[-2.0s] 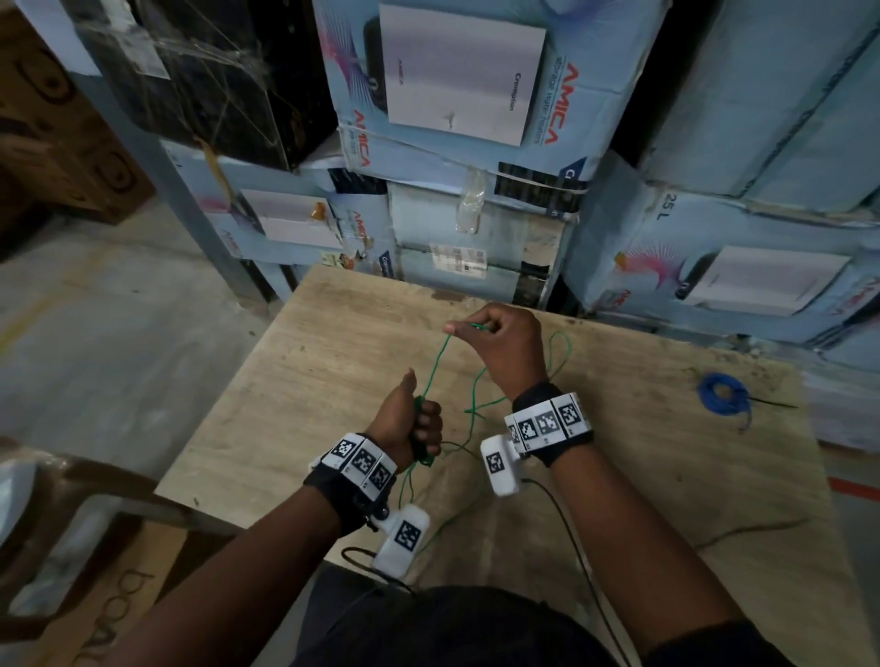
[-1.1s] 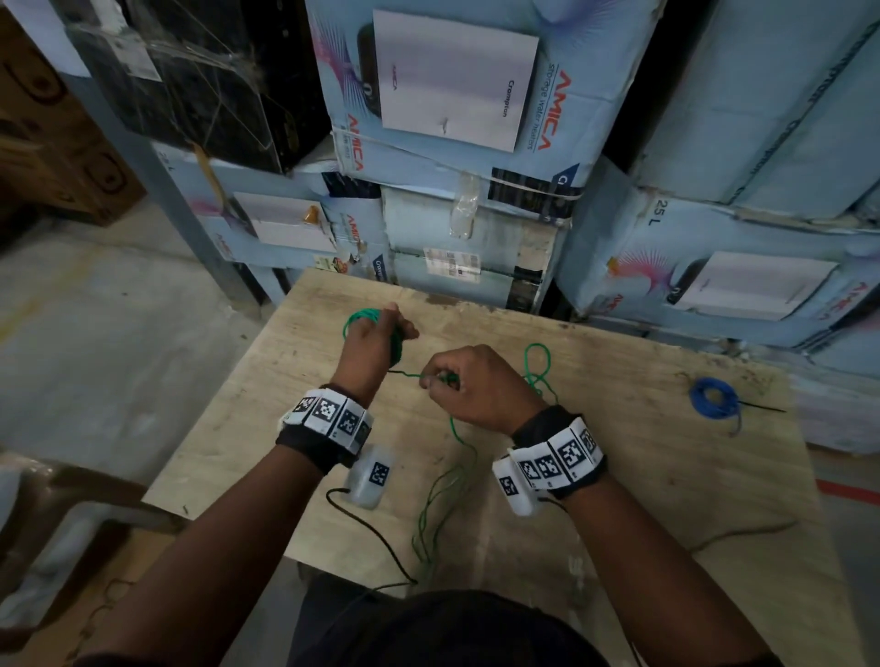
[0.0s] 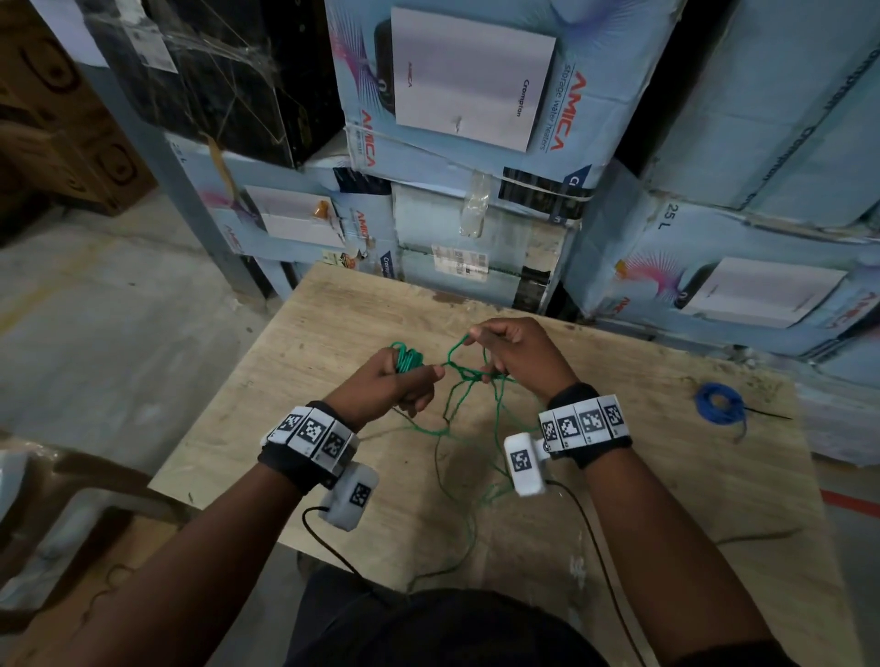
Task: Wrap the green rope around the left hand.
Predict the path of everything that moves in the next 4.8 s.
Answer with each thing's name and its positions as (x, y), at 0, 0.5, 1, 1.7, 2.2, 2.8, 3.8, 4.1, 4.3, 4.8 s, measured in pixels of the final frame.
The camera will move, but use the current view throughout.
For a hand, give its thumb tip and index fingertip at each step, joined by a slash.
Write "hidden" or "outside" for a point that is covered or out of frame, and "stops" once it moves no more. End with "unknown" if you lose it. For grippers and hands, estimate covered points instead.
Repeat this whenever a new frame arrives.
green rope: (447, 374) (461, 338) (424, 407) (433, 408) (412, 407) (389, 322) (413, 376) (379, 390) (402, 396) (414, 382)
left hand: (439, 365)/(408, 397) (349, 347)/(316, 372) (388, 353)/(360, 380) (420, 335)/(383, 375) (399, 328)/(396, 372) (409, 304)/(430, 327) (416, 372)/(403, 394) (374, 377)/(369, 399) (398, 383)/(394, 405) (410, 369)/(407, 393)
right hand: (475, 329)/(467, 344) (566, 326)/(557, 334) (469, 351)/(476, 334) (415, 360)/(409, 371) (435, 340)/(430, 351) (432, 388)/(418, 385) (502, 328)/(494, 337) (577, 334)/(577, 335) (480, 362)/(480, 375) (429, 391)/(428, 378)

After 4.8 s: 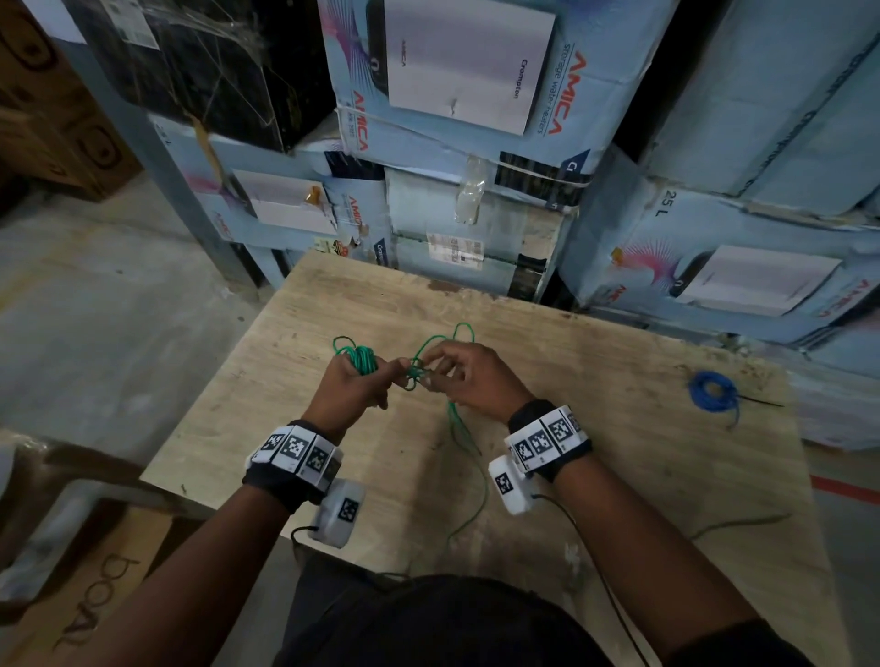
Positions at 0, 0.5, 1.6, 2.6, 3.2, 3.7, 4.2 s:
green rope: (410, 371) (399, 365) (387, 366) (398, 370) (423, 349) (403, 380) (395, 411)
left hand: (406, 359)/(403, 383) (374, 355)/(370, 378) (373, 349)/(369, 371) (413, 359)/(406, 384) (346, 337)/(341, 356) (386, 343)/(376, 366) (387, 338)/(377, 368)
right hand: (425, 381)/(424, 367) (528, 303)/(523, 316) (469, 363)/(470, 360) (426, 366)/(424, 369) (536, 334)/(530, 333) (455, 354)/(450, 331) (404, 374)/(408, 383)

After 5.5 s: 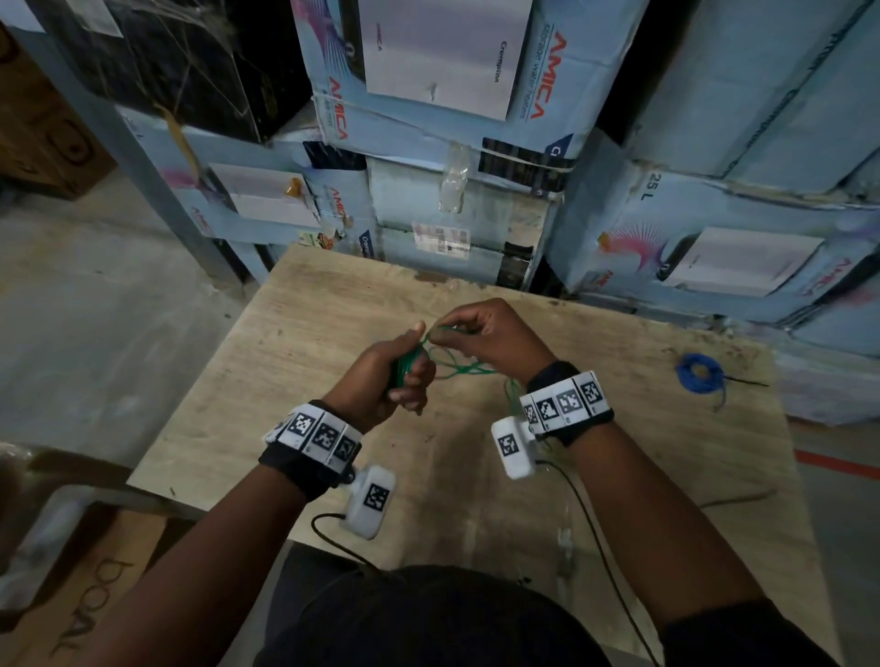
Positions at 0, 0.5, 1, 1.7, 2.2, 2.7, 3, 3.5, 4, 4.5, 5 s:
green rope: (410, 364) (347, 327) (335, 345) (325, 323) (330, 331) (278, 369) (299, 373) (316, 397) (315, 331) (335, 316) (351, 373)
left hand: (423, 327)/(416, 370) (318, 265)/(314, 274) (258, 281)/(256, 290) (141, 315)/(123, 343) (117, 322)/(104, 349) (252, 306)/(223, 330) (270, 303)/(237, 331) (300, 317)/(260, 354) (285, 285)/(280, 288) (360, 323)/(354, 347) (335, 303)/(300, 343)
right hand: (433, 333)/(432, 335) (380, 349)/(372, 359) (387, 337)/(389, 343) (429, 300)/(423, 309) (426, 339)/(441, 313) (304, 287)/(297, 281) (300, 305)/(297, 317) (314, 321)/(313, 323) (338, 359)/(328, 374) (356, 345)/(352, 348) (364, 312)/(360, 323)

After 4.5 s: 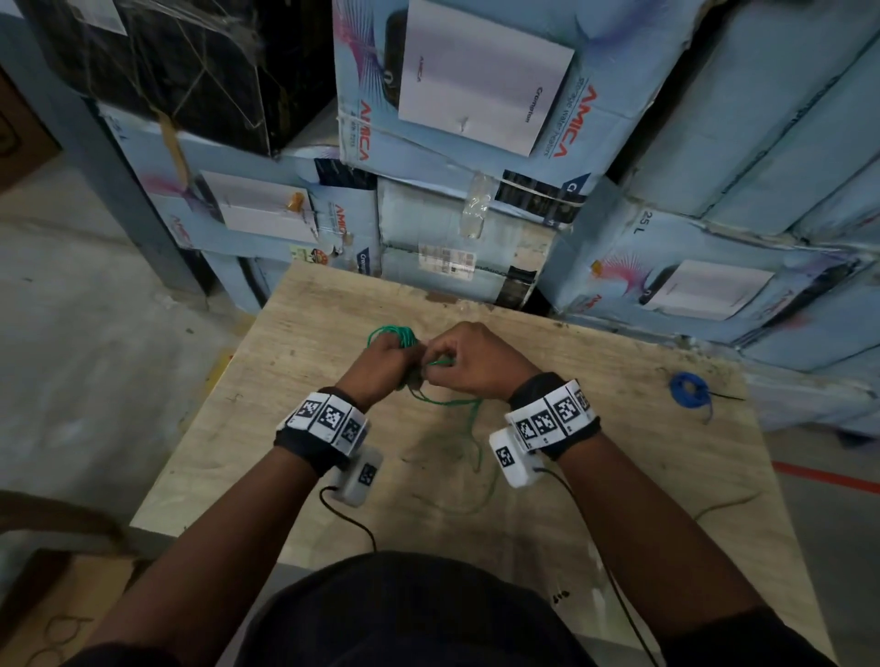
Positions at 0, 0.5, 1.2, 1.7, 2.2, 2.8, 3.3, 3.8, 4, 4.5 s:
green rope: (404, 341) (434, 400) (449, 395) (373, 309) (437, 373) (394, 349) (426, 348) (436, 355) (438, 349) (422, 347)
left hand: (427, 348)/(425, 372) (432, 332)/(397, 371) (431, 324)/(400, 360) (395, 304)/(404, 304) (447, 344)/(410, 372) (369, 296)/(347, 320) (356, 320)/(340, 335) (431, 329)/(426, 356) (443, 323)/(443, 350) (456, 348)/(450, 359)
right hand: (426, 371)/(421, 373) (432, 337)/(431, 348) (431, 337)/(425, 341) (412, 374)/(408, 375) (443, 342)/(444, 337) (460, 355)/(456, 364) (481, 324)/(466, 334) (457, 337)/(455, 330) (466, 335)/(458, 325) (456, 370)/(447, 339)

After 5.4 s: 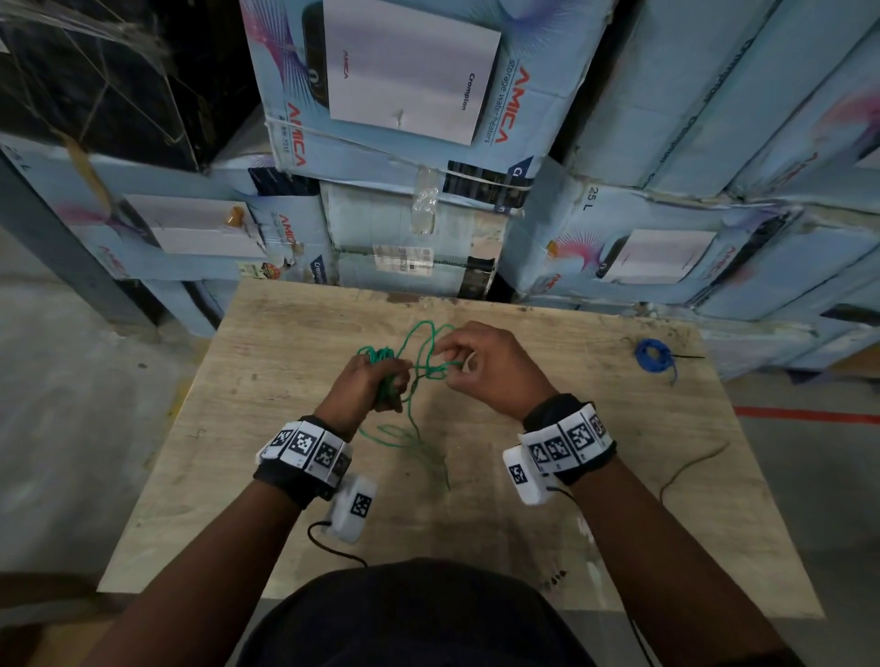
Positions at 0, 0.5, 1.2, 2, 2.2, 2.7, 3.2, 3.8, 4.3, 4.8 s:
green rope: (399, 371) (380, 371) (377, 362) (385, 338) (387, 346) (385, 344) (374, 320) (386, 397) (421, 389) (341, 329)
left hand: (412, 364)/(398, 379) (388, 356)/(387, 364) (391, 340)/(378, 360) (401, 316)/(385, 337) (402, 325)/(387, 345) (389, 330)/(389, 358) (295, 304)/(298, 323) (381, 327)/(368, 349) (400, 319)/(367, 357) (372, 329)/(382, 335)
right hand: (452, 372)/(434, 353) (458, 353)/(441, 354) (488, 320)/(466, 336) (509, 293)/(491, 316) (524, 286)/(487, 285) (526, 276)/(514, 336) (487, 323)/(497, 336) (391, 362)/(375, 345) (405, 363)/(394, 364) (410, 378)/(412, 385)

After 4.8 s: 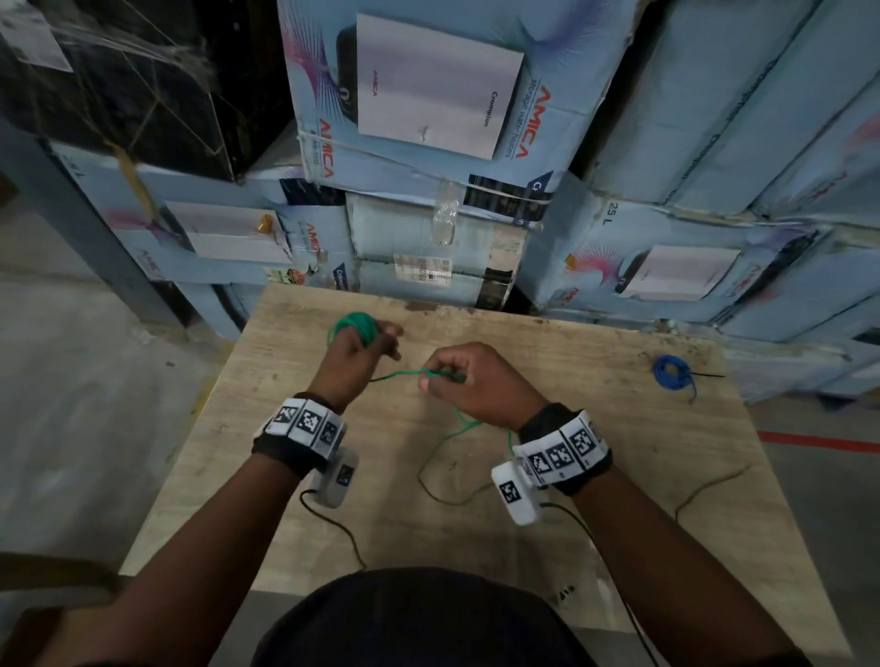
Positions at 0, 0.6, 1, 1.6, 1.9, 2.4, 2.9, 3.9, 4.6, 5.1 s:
green rope: (360, 330) (332, 335) (365, 385) (403, 414) (408, 379) (364, 308) (429, 416) (415, 356) (372, 346) (435, 432)
left hand: (390, 332)/(399, 338) (376, 336)/(353, 365) (396, 387)/(365, 410) (405, 331)/(391, 377) (389, 300)/(382, 335) (386, 300)/(398, 319) (447, 353)/(409, 385) (451, 366)/(443, 394) (404, 363)/(392, 381) (447, 359)/(422, 392)
right hand: (424, 379)/(425, 387) (501, 319)/(498, 335) (507, 298)/(500, 302) (439, 345)/(429, 354) (421, 355)/(417, 371) (431, 365)/(436, 384) (436, 346)/(433, 353) (465, 370)/(483, 387) (498, 330)/(496, 349) (462, 380)/(438, 361)

